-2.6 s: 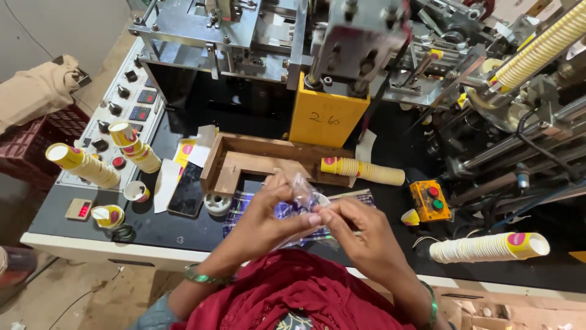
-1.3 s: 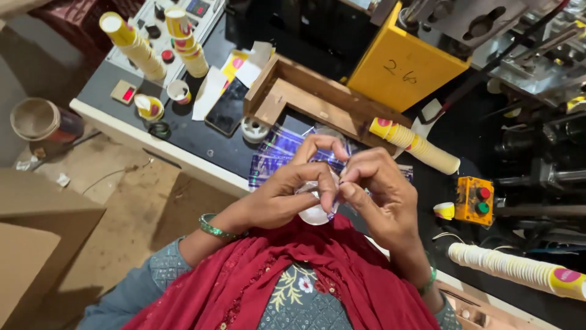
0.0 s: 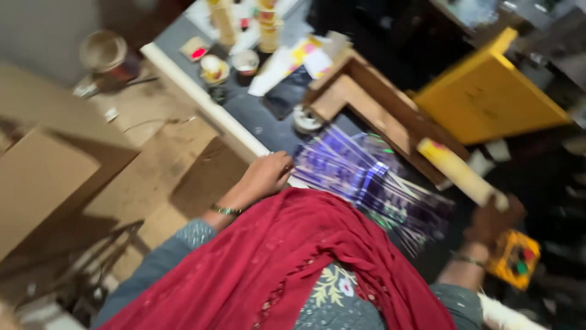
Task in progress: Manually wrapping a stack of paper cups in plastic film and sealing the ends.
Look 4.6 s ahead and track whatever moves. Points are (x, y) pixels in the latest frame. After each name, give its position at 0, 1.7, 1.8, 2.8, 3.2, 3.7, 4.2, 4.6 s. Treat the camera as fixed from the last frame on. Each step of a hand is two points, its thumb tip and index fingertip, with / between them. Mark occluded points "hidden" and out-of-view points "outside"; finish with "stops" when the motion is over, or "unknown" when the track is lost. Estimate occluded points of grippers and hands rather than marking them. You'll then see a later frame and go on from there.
long yellow paper cup stack: (461, 172) (394, 131) (394, 131) (392, 139) (410, 144) (418, 146) (428, 151) (428, 151)
yellow paper cup stack: hidden hidden outside (456, 195) (489, 212) (505, 225) (517, 233) (529, 242)
left hand: (290, 172)/(290, 167) (333, 187)/(334, 176) (335, 186)/(335, 176) (410, 185)/(420, 180) (442, 193)/(455, 180) (433, 189)/(443, 180) (421, 199)/(424, 190) (390, 214)/(381, 204)

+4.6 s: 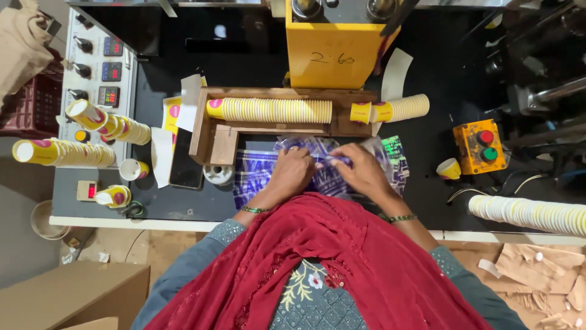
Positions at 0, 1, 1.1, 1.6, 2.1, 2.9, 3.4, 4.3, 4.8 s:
clear purple-printed plastic sleeve: (316, 160) (329, 171) (330, 171) (320, 208) (328, 210) (336, 201) (335, 199) (327, 193) (322, 192)
left hand: (319, 168)/(309, 166) (330, 173)/(330, 147) (319, 175)/(327, 160) (306, 194)/(305, 173) (310, 192)/(297, 203) (319, 196)/(304, 204) (319, 197)/(308, 199) (321, 195)/(311, 188) (319, 187)/(319, 160)
right hand: (339, 159)/(339, 151) (335, 204)/(340, 163) (334, 198)/(340, 158) (330, 212)/(324, 171) (338, 205)/(333, 171) (345, 197)/(344, 173) (348, 192)/(352, 170) (348, 188)/(355, 188) (334, 181)/(339, 181)

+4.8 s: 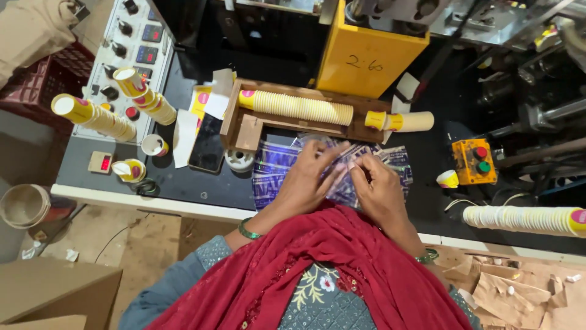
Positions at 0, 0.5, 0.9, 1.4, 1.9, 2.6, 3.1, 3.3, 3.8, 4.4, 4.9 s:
long yellow paper cup stack: (296, 107) (296, 107) (297, 104) (322, 132) (369, 156) (356, 178) (321, 148) (386, 191) (390, 175) (380, 188) (386, 205)
clear purple-printed plastic sleeve: (341, 174) (324, 156) (277, 148) (273, 135) (317, 73) (333, 120) (306, 144) (367, 186) (383, 176) (361, 170) (364, 188)
left hand: (339, 168)/(344, 144) (319, 143)/(319, 141) (268, 114)/(268, 113) (275, 113)/(274, 114) (324, 10)/(326, 1) (330, 199)/(336, 189) (384, 245)/(396, 236) (369, 221)/(396, 168) (367, 175)/(380, 161) (363, 160)/(367, 149) (356, 191)/(369, 183)
right hand: (353, 165)/(356, 167) (324, 170)/(330, 171) (344, 125)/(349, 126) (336, 157)/(344, 125) (353, 114)/(356, 55) (373, 250)/(361, 192) (351, 179)/(351, 161) (361, 193)/(372, 180) (452, 155)/(430, 156) (390, 164)/(387, 161) (408, 178)/(403, 168)

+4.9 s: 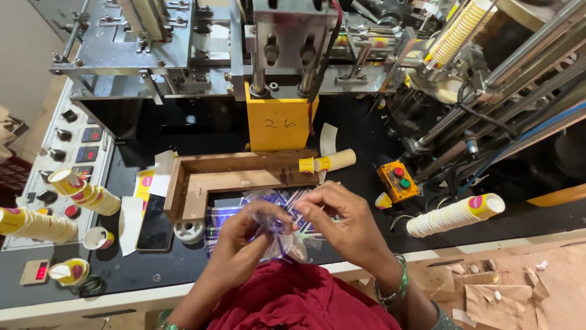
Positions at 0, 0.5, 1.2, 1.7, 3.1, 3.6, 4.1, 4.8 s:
long yellow paper cup stack: (277, 234) (286, 242) outside hidden hidden hidden hidden hidden
yellow paper cup stack: (328, 162) (328, 162) (258, 168) (208, 173) stops
clear purple-printed plastic sleeve: (277, 229) (287, 240) outside hidden hidden hidden hidden hidden
clear purple-printed plastic sleeve: hidden hidden hidden hidden (264, 209) (280, 185) (285, 199) (291, 217)
left hand: (276, 235)/(283, 224) (293, 275)/(303, 241) outside outside (264, 226)/(257, 225) unknown
right hand: (303, 211)/(300, 204) (329, 196)/(326, 193) (282, 175)/(280, 157) (293, 202)/(292, 197) (279, 209)/(280, 205) (293, 198)/(292, 196) (346, 185)/(347, 183) (324, 202)/(317, 195)

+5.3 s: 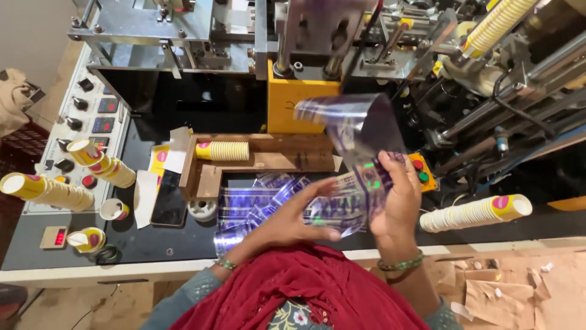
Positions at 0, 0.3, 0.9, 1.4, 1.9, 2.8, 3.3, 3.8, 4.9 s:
clear purple-printed plastic sleeve: (362, 147) (396, 167) (371, 214) (318, 209) (308, 213) (279, 205) (274, 207) (269, 208) (269, 203)
yellow paper cup stack: (499, 25) (499, 25) hidden hidden hidden (528, 2) outside outside hidden
left hand: (334, 236)/(332, 179) (324, 222)/(329, 219) (311, 216)/(315, 217) (313, 216)/(299, 223) (312, 216)/(295, 218) (254, 199)/(252, 202) unknown
right hand: (383, 158)/(388, 158) (421, 161)/(415, 162) (432, 184)/(427, 184) (362, 203)/(373, 191) (325, 211)/(328, 213) (470, 38)/(535, 22) outside (538, 28)/(577, 12) (323, 162)/(320, 153)

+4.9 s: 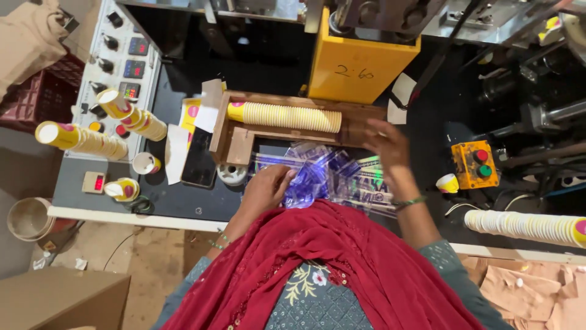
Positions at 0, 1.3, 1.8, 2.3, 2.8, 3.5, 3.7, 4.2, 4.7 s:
yellow paper cup stack: (279, 116) (279, 116) (279, 116) (279, 116) (293, 106) (293, 108) (293, 108) (291, 110) (286, 108)
clear purple-printed plastic sleeve: (309, 182) (316, 176) (314, 168) (342, 166) (342, 166) (342, 166) (342, 166) (342, 166) (298, 153)
short yellow paper cup stack: hidden hidden (414, 151) (343, 120) (345, 121) (352, 123) (356, 125) (347, 125) (371, 124)
left hand: (294, 173)/(289, 175) (290, 172)/(286, 173) (297, 161)/(293, 160) (334, 155)/(326, 152) (327, 148)/(324, 148) (329, 151)/(327, 148) (325, 151)/(323, 150) (322, 152)/(325, 148) (259, 126)/(260, 125)

